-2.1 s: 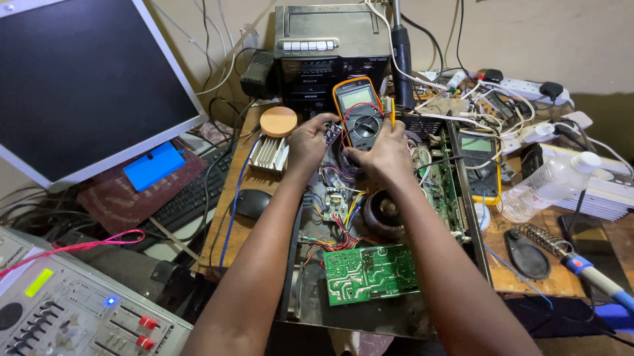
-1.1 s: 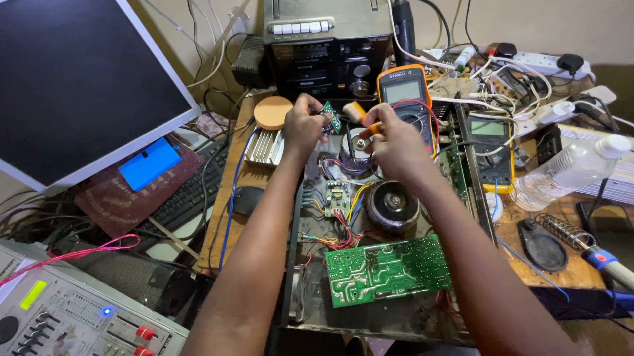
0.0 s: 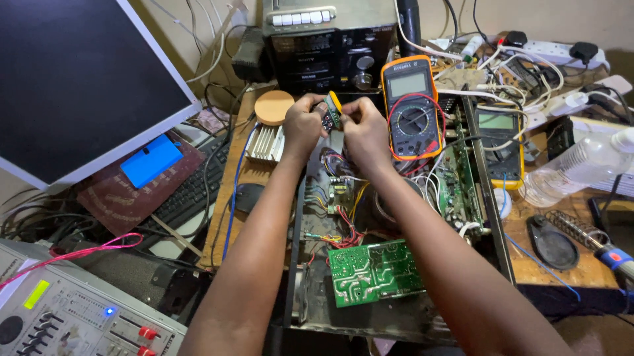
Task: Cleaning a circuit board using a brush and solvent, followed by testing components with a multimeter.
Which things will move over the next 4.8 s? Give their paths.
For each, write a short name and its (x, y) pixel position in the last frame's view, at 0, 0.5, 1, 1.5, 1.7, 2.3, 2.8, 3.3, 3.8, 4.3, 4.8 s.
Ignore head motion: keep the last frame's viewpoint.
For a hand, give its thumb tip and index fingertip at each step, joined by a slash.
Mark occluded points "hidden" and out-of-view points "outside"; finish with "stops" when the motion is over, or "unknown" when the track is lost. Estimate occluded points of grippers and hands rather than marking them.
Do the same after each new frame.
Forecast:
yellow toothbrush: (340, 109) (346, 122) (349, 129) (347, 120) (346, 118) (344, 113) (341, 122) (338, 133) (339, 120) (346, 117) (348, 129)
left hand: (324, 104)/(329, 97) (324, 105)/(330, 99) (321, 110)/(332, 96) (327, 108)/(329, 100) (330, 117)/(332, 103) (335, 119)/(335, 105) (330, 114)/(332, 103) stops
right hand: (344, 116)/(343, 109) (352, 132)/(350, 126) (358, 141)/(356, 133) (352, 134)/(353, 127) (351, 131)/(352, 126) (348, 125)/(347, 119) (344, 134)/(345, 129) (344, 145)/(343, 140) (344, 132)/(345, 126) (352, 128)/(351, 123) (355, 143)/(354, 136)

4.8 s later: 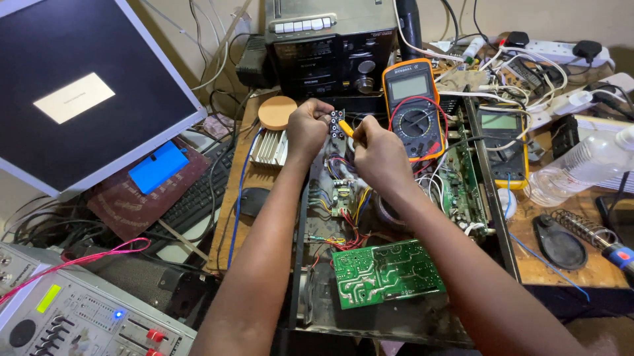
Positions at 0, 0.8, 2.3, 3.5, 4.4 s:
yellow toothbrush: (350, 132) (348, 131) outside (398, 65) (385, 63)
small circuit board with black terminal block: (337, 124) (337, 122) (339, 115) (345, 112) (345, 112)
clear plastic bottle with white cap: (580, 169) (580, 169) (580, 169) (421, 103) (414, 93)
left hand: (328, 119)/(334, 109) (331, 121)/(342, 109) (335, 134)/(345, 102) (356, 130)/(348, 97) (352, 130)/(347, 90)
right hand: (356, 145)/(356, 138) (367, 135)/(352, 131) (609, 167)/outside (402, 129)/(397, 84) (403, 104)/(381, 76)

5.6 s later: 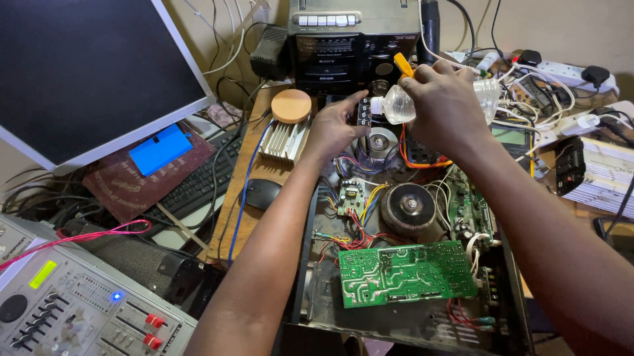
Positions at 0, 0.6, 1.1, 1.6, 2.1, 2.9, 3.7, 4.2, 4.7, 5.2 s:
yellow toothbrush: (406, 68) (404, 77) (400, 82) (406, 80) (517, 74) (629, 203) (383, 107) (377, 136) (374, 119) (368, 117)
small circuit board with black terminal block: (364, 112) (363, 111) (363, 111) (363, 111) (360, 111) (346, 106) (354, 109) (355, 113) stops
clear plastic bottle with white cap: (436, 103) (435, 110) (433, 114) (439, 113) (489, 104) (588, 192) stops
left hand: (370, 130)/(367, 90) (374, 130)/(368, 93) (373, 129)/(367, 91) (373, 129)/(366, 92) (370, 129)/(360, 102) (356, 124)/(344, 95) (363, 132)/(359, 102) (367, 133)/(361, 103) stops
right hand: (417, 119)/(402, 80) (421, 130)/(401, 97) (422, 132)/(399, 102) (427, 132)/(406, 102) (462, 119)/(504, 100) (573, 197)/outside (391, 115)/(385, 110) (386, 148)/(384, 145) (379, 132)/(379, 127) (373, 132)/(373, 123)

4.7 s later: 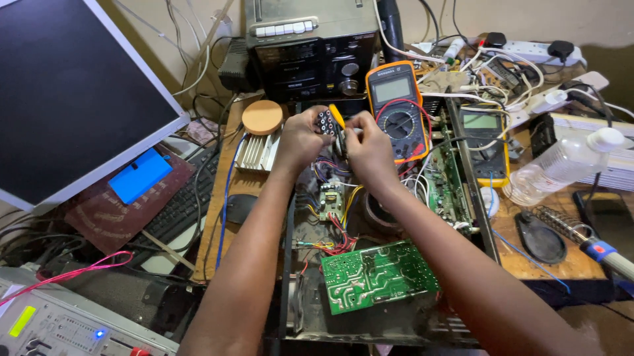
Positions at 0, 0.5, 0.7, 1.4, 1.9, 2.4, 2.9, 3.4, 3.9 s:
yellow toothbrush: (340, 121) (332, 119) (332, 132) (349, 124) (334, 135) (358, 118) (356, 136) (334, 122) (337, 123)
small circuit board with black terminal block: (326, 123) (323, 120) (322, 118) (329, 122) (332, 118) (324, 118) (318, 113) (319, 121) (319, 122)
left hand: (336, 139)/(330, 110) (337, 135)/(330, 108) (332, 139)/(327, 108) (333, 138)/(339, 106) (334, 142)/(339, 113) (333, 135)/(324, 112) (328, 129)/(315, 104) stops
right hand: (347, 133)/(346, 128) (340, 134)/(338, 125) (340, 151)/(338, 144) (355, 138)/(356, 131) (347, 147)/(343, 143) (365, 125)/(363, 119) (366, 144)/(363, 138) (339, 131)/(335, 124) (340, 133)/(338, 126)

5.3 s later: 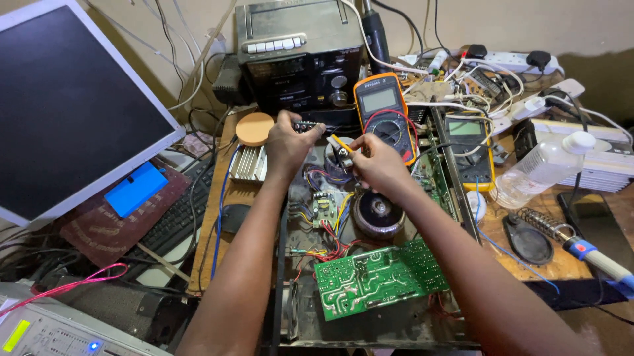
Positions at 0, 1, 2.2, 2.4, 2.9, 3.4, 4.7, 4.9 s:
yellow toothbrush: (348, 148) (334, 138) (328, 137) (330, 157) (333, 149) (323, 134) (449, 279) (451, 279)
small circuit board with black terminal block: (308, 127) (309, 130) (307, 131) (307, 130) (307, 130) (305, 129) (321, 148) (321, 148)
left hand: (319, 127)/(299, 120) (305, 118)/(307, 116) (300, 118)/(303, 118) (300, 119)/(303, 118) (301, 118)/(303, 118) (301, 121)/(305, 116) (313, 134)/(319, 124) (300, 167)/(309, 158)
right hand: (352, 154)/(351, 149) (338, 150)/(335, 139) (331, 148)/(330, 139) (338, 168)/(338, 162) (337, 166)/(335, 156) (319, 153)/(313, 142) (444, 297)/(438, 271) (446, 298)/(438, 272)

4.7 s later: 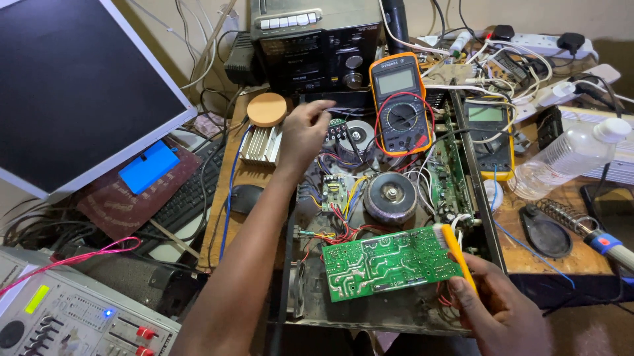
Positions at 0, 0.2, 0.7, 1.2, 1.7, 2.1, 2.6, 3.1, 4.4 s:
yellow toothbrush: (462, 265) (465, 265) (485, 268) (490, 264) (474, 281) (442, 261) (526, 238) outside (455, 255)
clear plastic bottle with white cap: (567, 161) (567, 161) (567, 161) (567, 161) (567, 161) (567, 161) (567, 161) (567, 161) (383, 267)
large green circuit board: (391, 263) (391, 263) (396, 252) (403, 256) (396, 254) (397, 252) (400, 256) (398, 260) hidden
left hand: (328, 113)/(334, 103) (314, 146)/(323, 138) (357, 277)/(350, 243) (366, 299)/(361, 235) (366, 297)/(360, 235) (367, 296)/(360, 235) (363, 298)/(362, 237) (364, 298)/(360, 239) (388, 299)/(368, 240)
right hand: (456, 282)/(451, 257) (458, 284)/(450, 257) (479, 276)/(488, 237) (485, 270)/(491, 237) (474, 295)/(471, 268) (449, 285)/(442, 265) (523, 260)/(525, 229) (562, 154)/outside (431, 294)/(440, 216)

